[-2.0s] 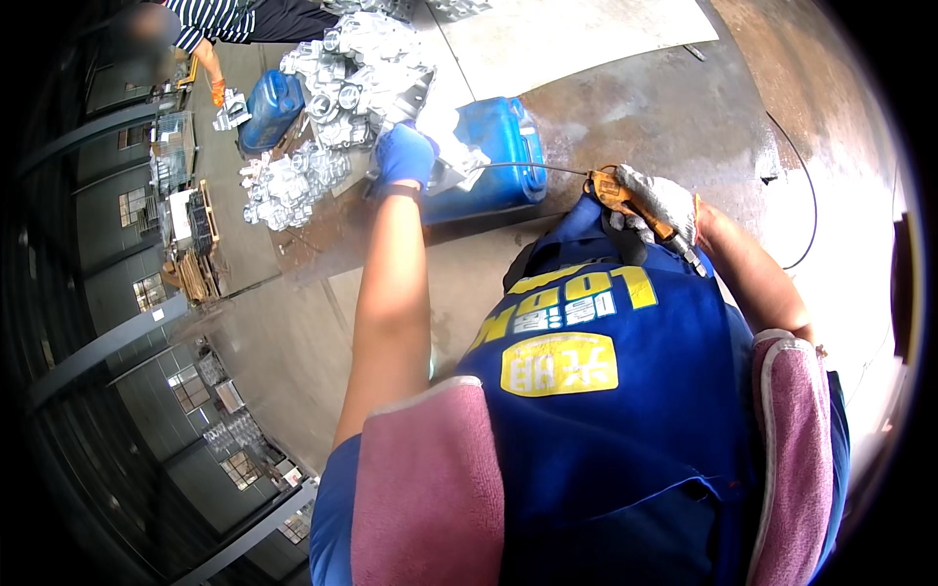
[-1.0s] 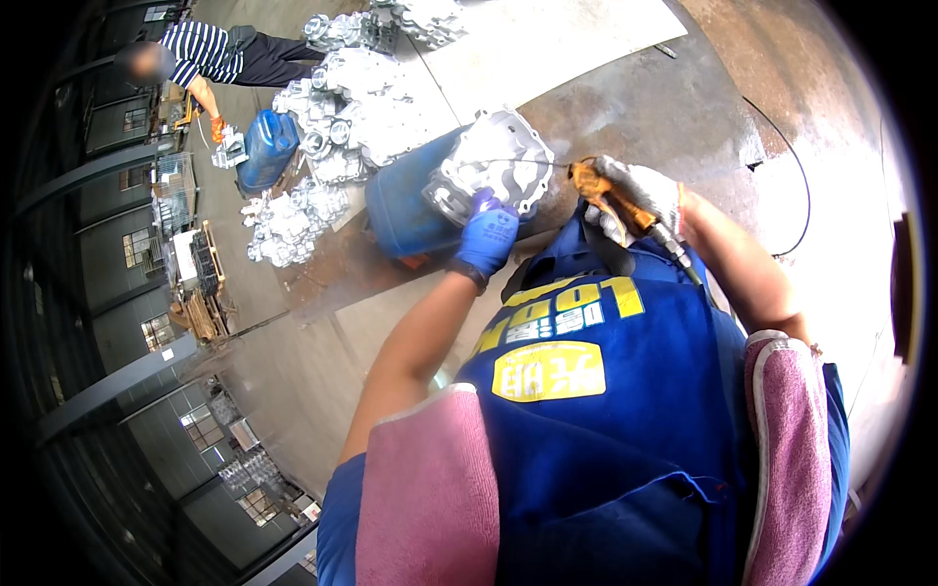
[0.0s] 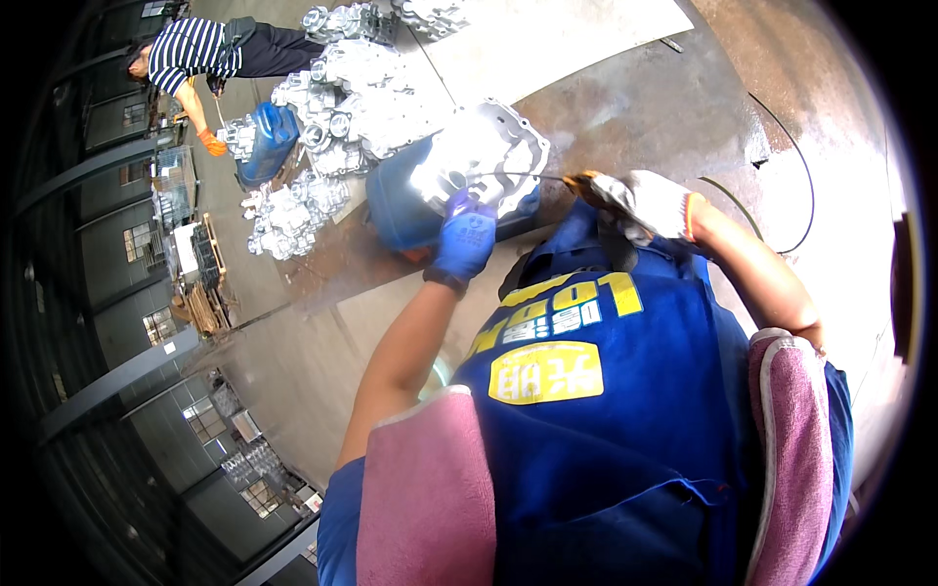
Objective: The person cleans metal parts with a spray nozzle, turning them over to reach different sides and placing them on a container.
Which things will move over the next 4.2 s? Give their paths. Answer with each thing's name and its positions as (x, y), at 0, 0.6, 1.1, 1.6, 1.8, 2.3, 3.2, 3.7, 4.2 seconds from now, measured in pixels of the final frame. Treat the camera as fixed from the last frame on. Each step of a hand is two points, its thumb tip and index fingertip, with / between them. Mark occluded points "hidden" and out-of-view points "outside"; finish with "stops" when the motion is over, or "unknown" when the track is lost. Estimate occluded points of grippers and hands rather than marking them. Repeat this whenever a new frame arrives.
orange air spray gun with long nozzle: (592, 190) (596, 178) (655, 182) (624, 105) (618, 101) (429, 142) (529, 102) (508, 155) (533, 193)
silver cast metal housing: (484, 158) (485, 159) (487, 157) (445, 157) (390, 185) (379, 197) (406, 217) stops
left hand: (486, 219)/(492, 214) (495, 219)/(500, 209) (504, 212)/(509, 211) (436, 211)/(442, 203) (446, 206)/(427, 192) (415, 191)/(398, 193) (363, 227)/(369, 212) (379, 225)/(379, 212) (378, 226)/(379, 212)
right hand: (595, 184)/(620, 227) (600, 182)/(621, 200) (663, 178)/(683, 211) (629, 109)/(650, 116) (625, 114)/(654, 128) (425, 149)/(459, 138) (521, 101)/(550, 118) (489, 134)/(497, 159) (525, 174)/(519, 191)

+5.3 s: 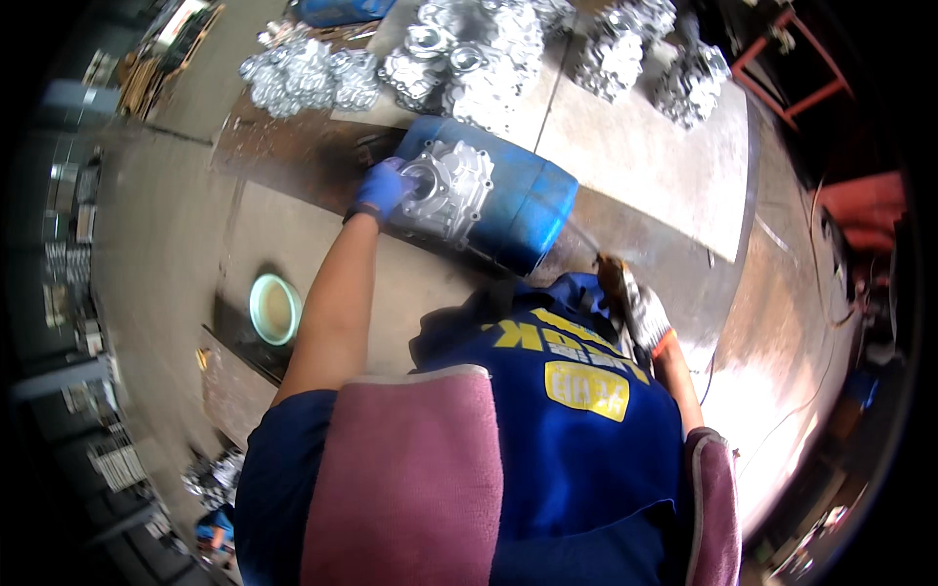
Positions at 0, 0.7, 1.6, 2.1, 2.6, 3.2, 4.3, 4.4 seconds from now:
orange air spray gun with long nozzle: (613, 281) (518, 360) (410, 440) (385, 446) (378, 449) (523, 367) (584, 216) (619, 229)
silver cast metal housing: (443, 190) (405, 478) (413, 574) (432, 558) (417, 563) (393, 527) hidden hidden
left hand: (415, 183)/(409, 171) (417, 461)/(408, 461) (426, 564)/(428, 565) (436, 563)/(446, 566) (415, 572)/(416, 579) (354, 420)/(347, 418) (435, 85)/(436, 84) (462, 77)/(463, 87)
right hand: (618, 281)/(605, 301) (506, 365)/(508, 362) (408, 455)/(414, 438) (375, 456)/(390, 448) (369, 446)/(375, 450) (527, 359)/(514, 358) (593, 210)/(578, 226) (607, 228)/(597, 239)

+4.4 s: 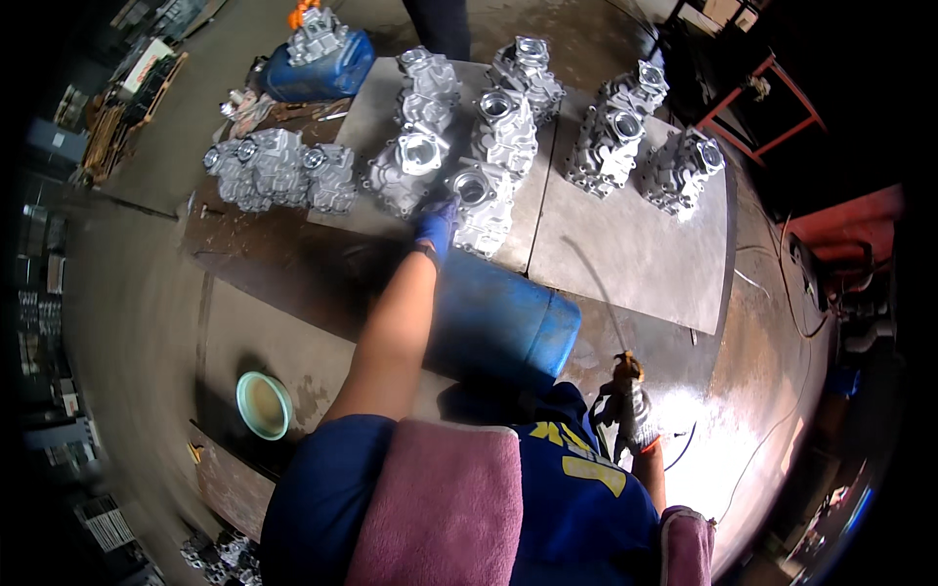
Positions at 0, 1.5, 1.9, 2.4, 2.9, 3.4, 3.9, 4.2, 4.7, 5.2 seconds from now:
orange air spray gun with long nozzle: (627, 381) (687, 416) (707, 445) (678, 433) (675, 448) (698, 425) (675, 393) (677, 431) (669, 449) (652, 438)
silver cast metal housing: (479, 205) (539, 363) (527, 349) (530, 349) (526, 350) (527, 338) (527, 351) (535, 350) (524, 331) (522, 344)
left hand: (450, 196)/(449, 204) (556, 347)/(545, 328) (553, 339)/(539, 318) (549, 355)/(539, 319) (550, 351)/(544, 322) (543, 336)/(529, 324) (558, 328)/(546, 326) (551, 333)/(538, 326) (522, 335)/(514, 319) (530, 350)/(517, 327)
right hand: (619, 386)/(606, 387) (708, 405)/(681, 406) (716, 442)/(693, 430) (685, 437)/(666, 437) (688, 449)/(663, 453) (693, 432)/(683, 415) (669, 392)/(668, 392) (688, 414)/(671, 414) (680, 440)/(661, 438) (668, 427)/(648, 431)

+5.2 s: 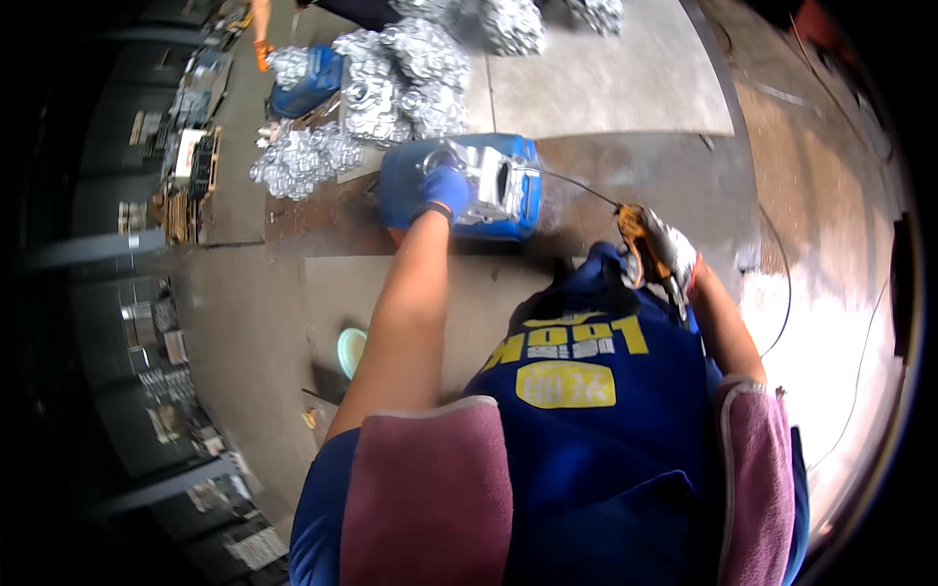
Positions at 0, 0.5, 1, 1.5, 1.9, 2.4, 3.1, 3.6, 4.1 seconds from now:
orange air spray gun with long nozzle: (636, 234) (625, 223) (627, 222) (626, 223) (629, 228) (631, 222) (678, 220) (673, 224) (673, 249)
right hand: (647, 213)/(630, 229) (634, 209)/(618, 224) (637, 210)/(622, 232) (637, 213)/(622, 234) (641, 214)/(619, 236) (634, 217)/(622, 232) (679, 197)/(666, 205) (669, 200)/(658, 212) (681, 225)/(669, 236)

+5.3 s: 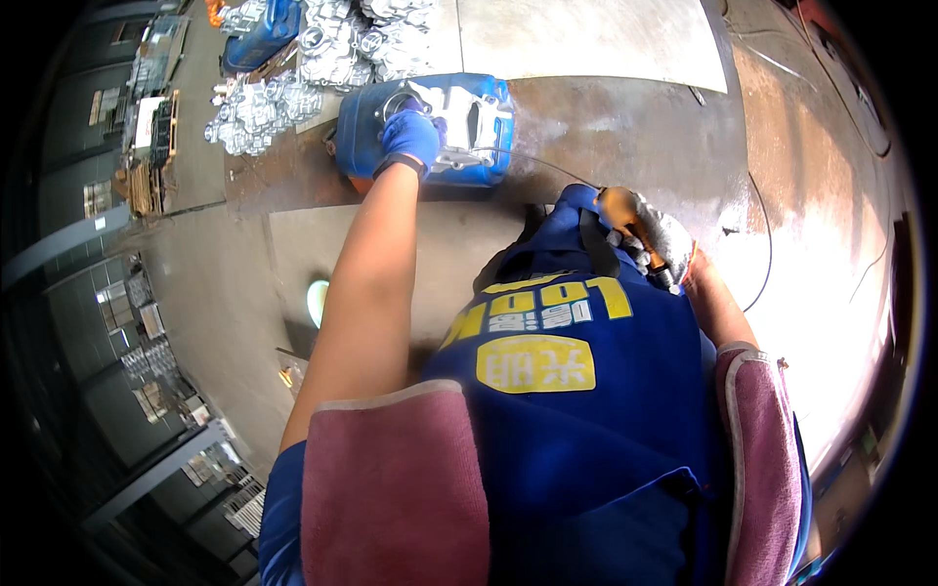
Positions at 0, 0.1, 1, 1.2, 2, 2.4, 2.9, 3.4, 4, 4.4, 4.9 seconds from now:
orange air spray gun with long nozzle: (621, 211) (624, 211) (612, 213) (615, 208) (613, 178) (617, 178) (615, 188) (613, 202) (632, 179) (597, 189) (592, 187)
left hand: (442, 122)/(415, 111) (441, 122)/(414, 108) (440, 120)/(407, 108) (441, 121)/(408, 109) (439, 123)/(412, 109) (439, 122)/(408, 107) (436, 122)/(410, 109) (440, 121)/(413, 105) (417, 136)/(396, 121) (412, 148)/(391, 126) (415, 147)/(393, 128)
right hand: (642, 196)/(613, 209) (642, 198)/(611, 211) (625, 197)/(602, 209) (627, 193)/(600, 205) (627, 163)/(603, 184) (630, 166)/(604, 185) (629, 178)/(607, 201) (622, 187)/(602, 220) (650, 164)/(621, 183) (609, 171)/(595, 200) (607, 170)/(587, 197)

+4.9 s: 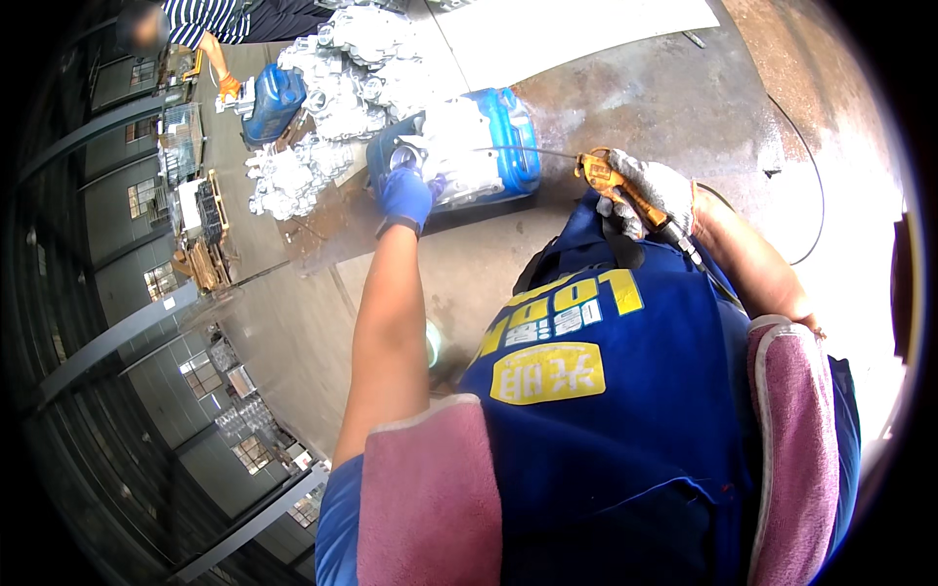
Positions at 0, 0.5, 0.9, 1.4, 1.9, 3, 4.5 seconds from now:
orange air spray gun with long nozzle: (605, 177) (617, 178) (620, 191) (611, 194) (602, 182) (597, 167) (607, 166)
right hand: (615, 156)/(604, 189) (627, 159)/(616, 191) (630, 168)/(612, 192) (617, 173)/(603, 200) (611, 161)/(601, 190) (604, 144)/(583, 172) (612, 145)/(599, 167)

